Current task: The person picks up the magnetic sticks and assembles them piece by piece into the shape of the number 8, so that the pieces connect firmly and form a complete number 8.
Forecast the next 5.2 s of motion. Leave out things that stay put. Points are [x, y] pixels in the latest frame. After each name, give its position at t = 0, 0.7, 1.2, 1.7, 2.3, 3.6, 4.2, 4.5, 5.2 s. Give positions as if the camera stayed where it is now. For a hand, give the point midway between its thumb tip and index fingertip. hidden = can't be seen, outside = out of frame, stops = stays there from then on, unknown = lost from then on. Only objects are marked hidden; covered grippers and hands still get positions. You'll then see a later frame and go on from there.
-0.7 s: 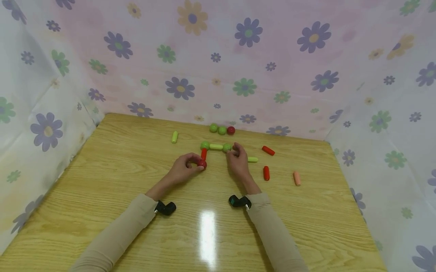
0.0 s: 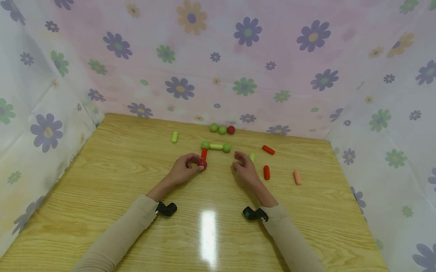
yellow-green magnetic stick: [252, 158] [252, 158] [252, 158] [251, 158] [246, 160] [220, 167] [216, 166] stops
right hand: [239, 157] [261, 158] [259, 156] [256, 159] [254, 162] [226, 167] stops

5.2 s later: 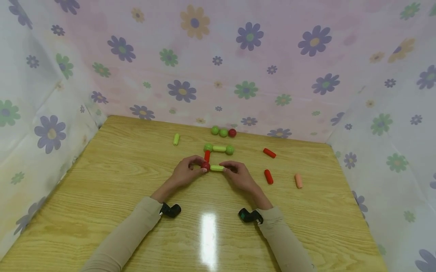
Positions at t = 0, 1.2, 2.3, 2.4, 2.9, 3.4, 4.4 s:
red magnetic ball: [232, 133] [232, 133] [232, 133] [232, 133] [232, 133] [232, 133] [239, 139]
right hand: [226, 167] [228, 166] [243, 154] [247, 151] [245, 136] [239, 127] [241, 138]

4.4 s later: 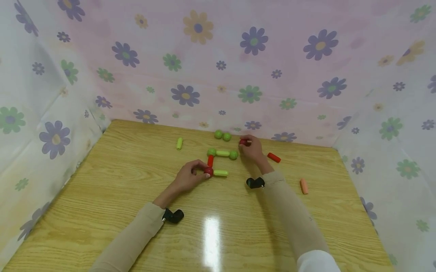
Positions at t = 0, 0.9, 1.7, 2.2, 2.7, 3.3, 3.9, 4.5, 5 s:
red magnetic ball: [243, 143] [244, 156] [235, 168] [235, 170] stops
right hand: [244, 141] [248, 155] [242, 165] [240, 169] [239, 171] [242, 168] [255, 165] [282, 163] [281, 172]

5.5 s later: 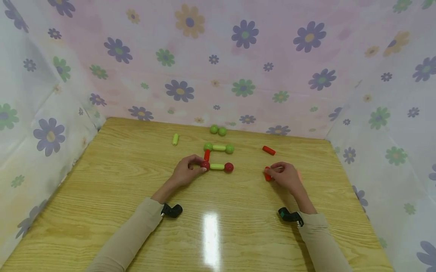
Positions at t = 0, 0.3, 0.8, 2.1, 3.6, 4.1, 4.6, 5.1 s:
red magnetic stick: [268, 174] [268, 173] [267, 172] [248, 169] [236, 155] [234, 155] stops
right hand: [273, 169] [273, 170] [272, 170] [252, 168] [242, 153] [239, 153] [237, 154] [235, 154]

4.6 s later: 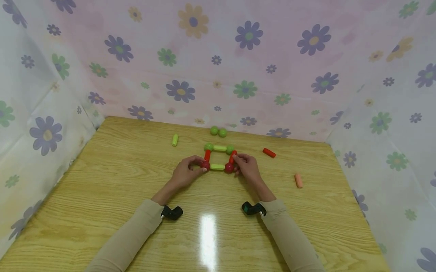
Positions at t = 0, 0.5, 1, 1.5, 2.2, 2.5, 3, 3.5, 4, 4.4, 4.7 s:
red magnetic ball: [206, 165] [206, 165] [206, 166] [206, 165] [209, 166] [210, 166] [214, 163] stops
yellow-green magnetic stick: [217, 167] [217, 167] [217, 167] [217, 167] [220, 167] [222, 167] [226, 164] stops
red magnetic ball: [229, 168] [229, 168] [229, 168] [229, 168] [232, 168] [233, 168] [237, 166] stops
left hand: [210, 166] [209, 166] [210, 166] [210, 166] [212, 167] [210, 167] [207, 168] [189, 154] [177, 139] [180, 141] [180, 144]

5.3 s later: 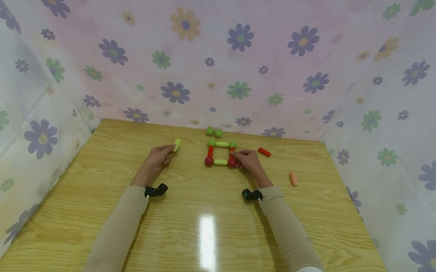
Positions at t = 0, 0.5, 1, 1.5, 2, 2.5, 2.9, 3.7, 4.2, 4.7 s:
yellow-green magnetic stick: [177, 145] [193, 162] [206, 171] stops
left hand: [178, 146] [197, 164] [211, 175] [212, 174] [213, 173] [212, 172] [213, 173] [211, 177] [203, 171] [202, 144]

